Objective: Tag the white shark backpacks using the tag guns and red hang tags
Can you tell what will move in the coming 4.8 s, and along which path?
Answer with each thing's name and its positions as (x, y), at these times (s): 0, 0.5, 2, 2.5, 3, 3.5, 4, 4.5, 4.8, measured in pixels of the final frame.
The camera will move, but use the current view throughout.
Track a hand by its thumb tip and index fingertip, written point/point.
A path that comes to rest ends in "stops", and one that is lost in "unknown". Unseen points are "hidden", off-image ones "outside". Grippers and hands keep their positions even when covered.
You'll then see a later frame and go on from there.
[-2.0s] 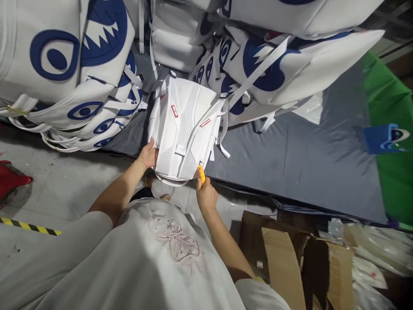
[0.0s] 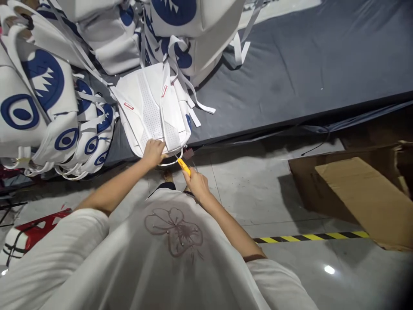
orange tag gun: (184, 167) (190, 170) (216, 184) (200, 158) (192, 137) (193, 140) (175, 130) (165, 127) (160, 126)
white shark backpack: (152, 110) (150, 114) (133, 108) (146, 123) (149, 121) (142, 123) (134, 113) (134, 111) (124, 104)
left hand: (170, 159)/(168, 153) (173, 159)/(171, 157) (121, 141)/(108, 125) (158, 165)/(160, 163) (170, 158)/(161, 138) (139, 130)/(139, 126) (147, 109)/(146, 115) (132, 88)/(134, 95) (126, 76)/(129, 91)
right hand: (184, 174)/(189, 175) (190, 175)/(193, 178) (213, 195)/(206, 195) (199, 160)/(201, 171) (192, 140)/(200, 145) (194, 139)/(189, 155) (176, 134)/(179, 147) unknown

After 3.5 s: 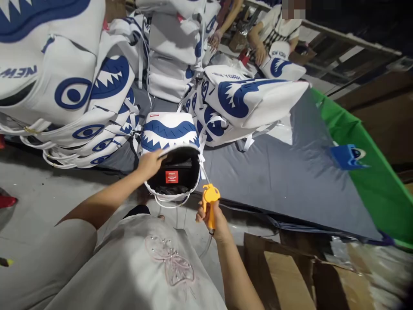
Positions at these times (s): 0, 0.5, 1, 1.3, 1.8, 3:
orange tag gun: (210, 198) (196, 178) (185, 167) (179, 161) (190, 190) (185, 166)
white shark backpack: (170, 153) (177, 149) (173, 143) (170, 134) (172, 135) (180, 128)
left hand: (166, 158)/(164, 153) (192, 155)/(184, 155) (185, 128)/(179, 130) (189, 119)/(179, 126) (184, 111)/(178, 120) (203, 118)/(193, 122)
right hand: (214, 200)/(198, 207) (198, 183)/(190, 192) unknown

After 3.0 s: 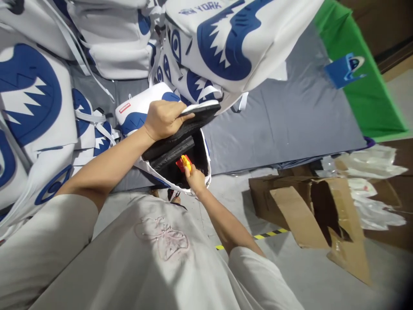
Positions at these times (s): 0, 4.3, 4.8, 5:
orange tag gun: (186, 164) hidden (229, 177) (187, 175)
white shark backpack: (166, 136) hidden (297, 103) (297, 103)
white shark backpack: (32, 108) (192, 87) (159, 168) (158, 165)
left hand: (194, 115)/(180, 120) outside (150, 185)/(127, 177) (151, 196)/(132, 186)

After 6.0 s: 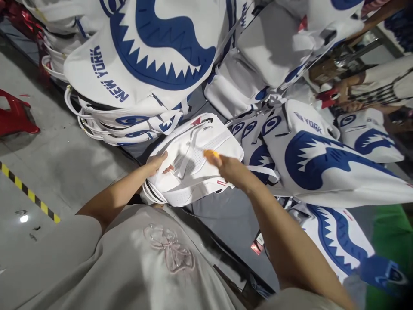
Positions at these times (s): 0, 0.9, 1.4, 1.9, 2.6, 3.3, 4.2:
orange tag gun: (212, 158) (268, 211) (256, 220) (183, 209) (197, 206) (190, 232) (165, 227)
white shark backpack: (194, 159) (198, 156) (205, 162) (200, 161) (205, 160) (204, 158) (206, 161)
left hand: (168, 149)/(173, 161) (192, 178)/(192, 176) (206, 196)/(205, 182) (173, 154)/(178, 163) (172, 152)/(182, 165) (171, 150)/(181, 163) (169, 195)/(184, 187)
right hand: (209, 157)/(212, 169) (262, 215)/(259, 227) (258, 222)/(251, 224) (186, 213)/(182, 212) (193, 208)/(194, 212) (188, 235)/(185, 236) (163, 230)/(162, 233)

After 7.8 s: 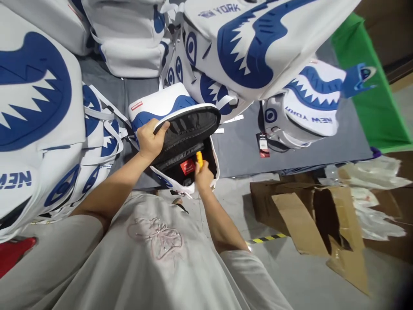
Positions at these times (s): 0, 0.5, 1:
orange tag gun: (199, 160) (190, 173) (227, 178)
left hand: (168, 123)/(157, 135) (179, 128)/(166, 135) (180, 133)/(168, 139)
right hand: (189, 167)/(195, 164) (193, 177)/(197, 175) (217, 170)/(211, 176)

